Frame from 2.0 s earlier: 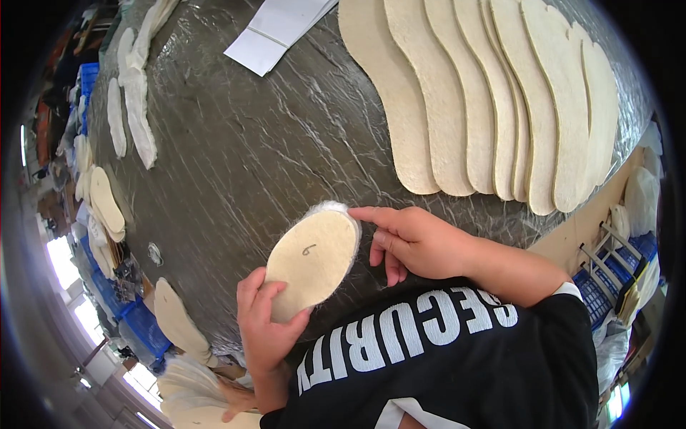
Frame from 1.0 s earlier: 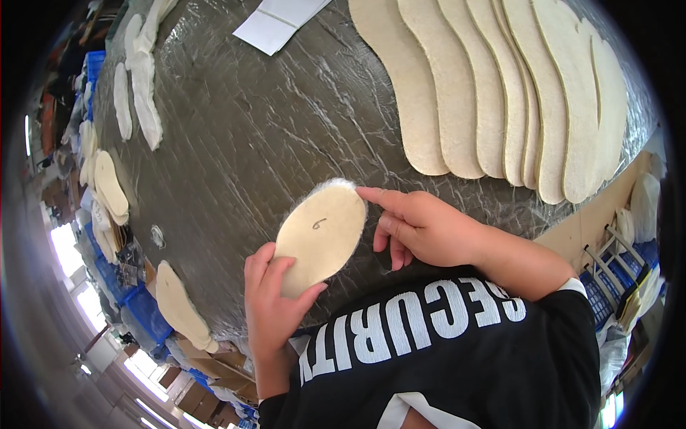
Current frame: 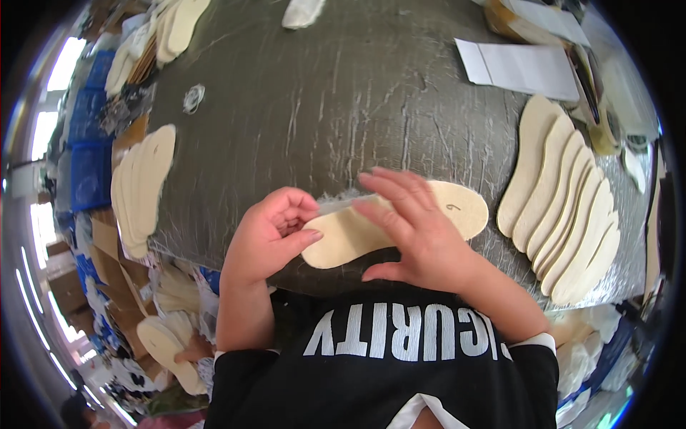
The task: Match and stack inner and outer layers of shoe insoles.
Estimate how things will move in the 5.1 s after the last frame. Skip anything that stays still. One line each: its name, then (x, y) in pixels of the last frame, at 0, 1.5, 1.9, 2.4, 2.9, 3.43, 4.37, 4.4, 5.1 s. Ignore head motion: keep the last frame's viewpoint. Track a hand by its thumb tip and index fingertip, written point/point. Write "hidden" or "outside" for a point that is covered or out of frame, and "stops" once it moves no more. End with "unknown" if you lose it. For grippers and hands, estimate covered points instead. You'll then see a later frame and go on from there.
beige felt insole marked 6: (381, 225) hidden (389, 201) (392, 209) (391, 204) (378, 215) hidden hidden hidden
white fleece insole layer: (341, 199) (331, 188) (340, 183) (327, 200) (345, 190) (342, 190) (375, 223) (377, 218) (332, 180)
left hand: (314, 235)/(312, 207) (329, 206)/(336, 209) (328, 213)/(332, 216) (321, 213)/(321, 215) (332, 216)/(327, 208) (302, 211)/(297, 203) (315, 201)/(308, 182) (320, 200)/(311, 177) (290, 224)/(276, 183)

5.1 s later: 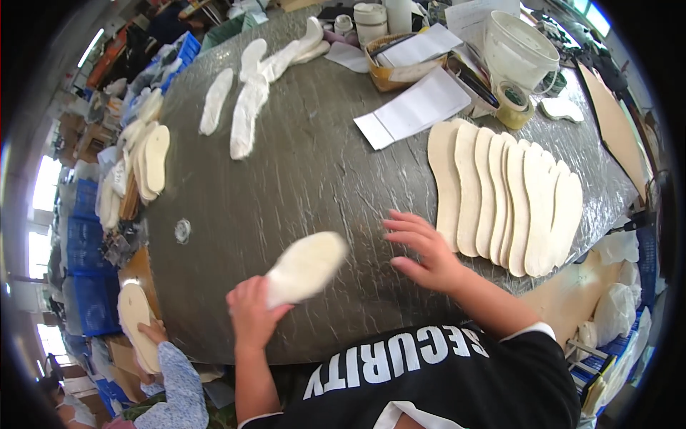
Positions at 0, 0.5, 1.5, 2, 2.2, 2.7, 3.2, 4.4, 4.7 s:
white fleece insole layer: (304, 269) (192, 282) stops
white fleece insole layer: (248, 118) (247, 114) (347, 279) (383, 275) (397, 284) (397, 284) (397, 284) (407, 257) (406, 256)
beige felt insole marked 6: hidden hidden hidden (565, 214) (569, 218) (520, 183) (402, 276) stops
left hand: (285, 313)/(263, 284) (240, 168)/(237, 163) (252, 339)/(259, 334) (365, 286)/(383, 279) (464, 278)/(482, 272) (448, 160)/(495, 179) (339, 329)/(314, 279) (341, 325)/(341, 288) (342, 324)/(342, 286)
right hand: (394, 264)/(388, 237) (441, 252)/(440, 245) (398, 245)/(397, 241) (494, 271)/(511, 252) (524, 266)/(529, 252) (484, 292)/(493, 283) (436, 291)/(428, 267) (429, 295)/(413, 272) (432, 293)/(418, 273)

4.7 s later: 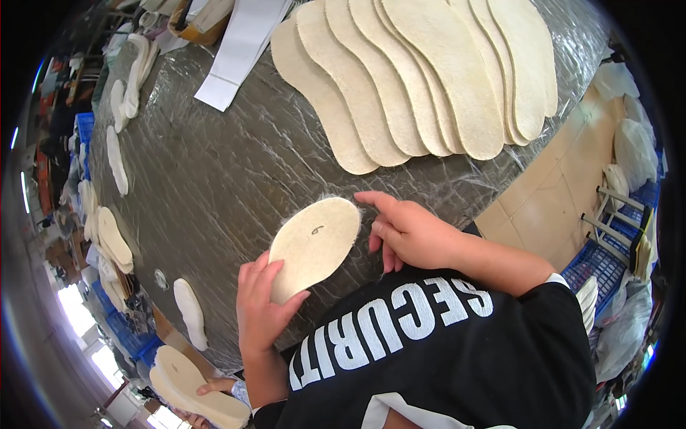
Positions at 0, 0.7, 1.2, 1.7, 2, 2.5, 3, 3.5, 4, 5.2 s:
white fleece insole layer: (327, 197) (271, 264) (266, 288) (268, 288) (267, 284) (259, 279) (252, 282) (245, 279) (242, 279) (228, 274)
beige felt insole marked 6: (313, 247) (262, 284) (252, 295) (268, 280) (271, 277) (272, 275) (271, 270) (269, 269) hidden (238, 290)
left hand: (304, 296)/(279, 265) (270, 305)/(252, 285) (261, 289)/(266, 282) (280, 278)/(289, 277) (283, 276)/(291, 276) (280, 275)/(287, 274) (273, 276)/(283, 276) (267, 275)/(273, 272) (266, 275)/(275, 274) (258, 276)/(261, 272)
right hand: (379, 228)/(356, 207) (351, 275)/(281, 242) (315, 288)/(257, 279) (314, 275)/(256, 259) (318, 275)/(264, 258) (320, 273)/(268, 258) (320, 268)/(265, 253) (318, 269)/(263, 250) unknown

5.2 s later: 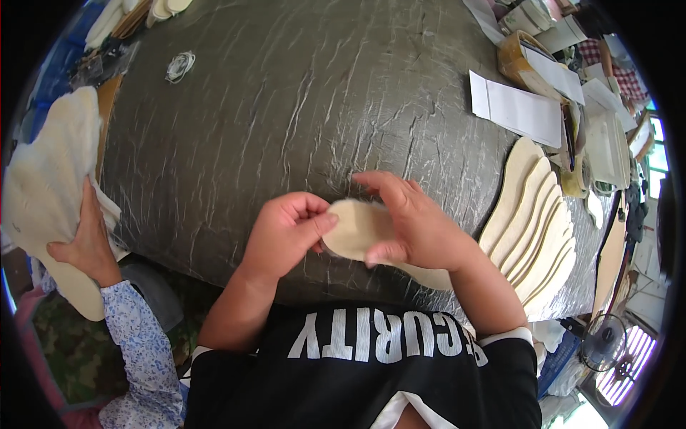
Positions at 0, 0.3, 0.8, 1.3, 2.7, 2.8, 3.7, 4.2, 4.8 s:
white fleece insole layer: (361, 199) (374, 252) (398, 296) (383, 285) (376, 285) (376, 283) (434, 284) hidden hidden
beige felt insole marked 6: (381, 236) (400, 246) (438, 295) (416, 264) (408, 257) (407, 254) (467, 311) (462, 277) (424, 248)
left hand: (334, 219)/(332, 215) (303, 191)/(309, 179) (325, 267)/(340, 233) (337, 285)/(340, 261) (345, 270)/(345, 260) (345, 265)/(345, 252) (371, 270)/(378, 249) (358, 263)/(370, 210) (324, 257)/(336, 215)
right hand: (365, 243)/(357, 190) (384, 286)/(352, 197) (419, 322)/(345, 274) (392, 305)/(387, 278) (370, 291)/(373, 273) (370, 286)/(376, 272) (383, 252)/(369, 259) (378, 298)/(395, 220) (456, 256)/(460, 223)

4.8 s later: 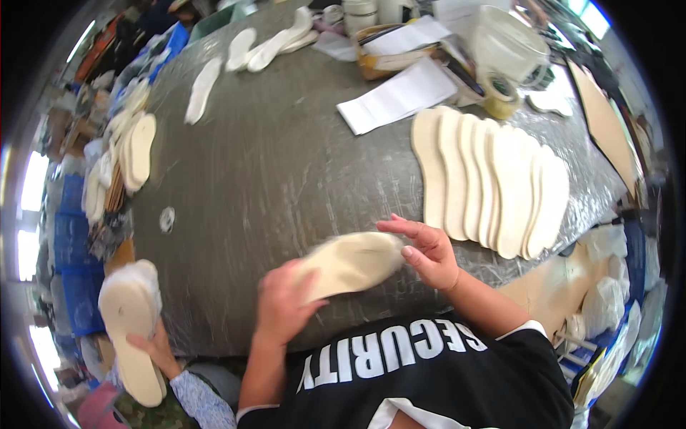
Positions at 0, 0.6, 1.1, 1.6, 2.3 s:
beige felt insole marked 6: (345, 264) (223, 262) hidden hidden hidden
beige felt insole marked 6: (551, 202) (562, 211) (604, 192) (361, 234) (345, 220)
left hand: (318, 307)/(306, 273) (396, 281)/(410, 257) (495, 250)/(498, 231) (319, 260)/(320, 243) (199, 124)/(198, 125)
right hand: (400, 252)/(388, 225) (522, 257)/(536, 238) (591, 218)/(593, 216) (386, 243)/(388, 222) (386, 245)/(382, 218)

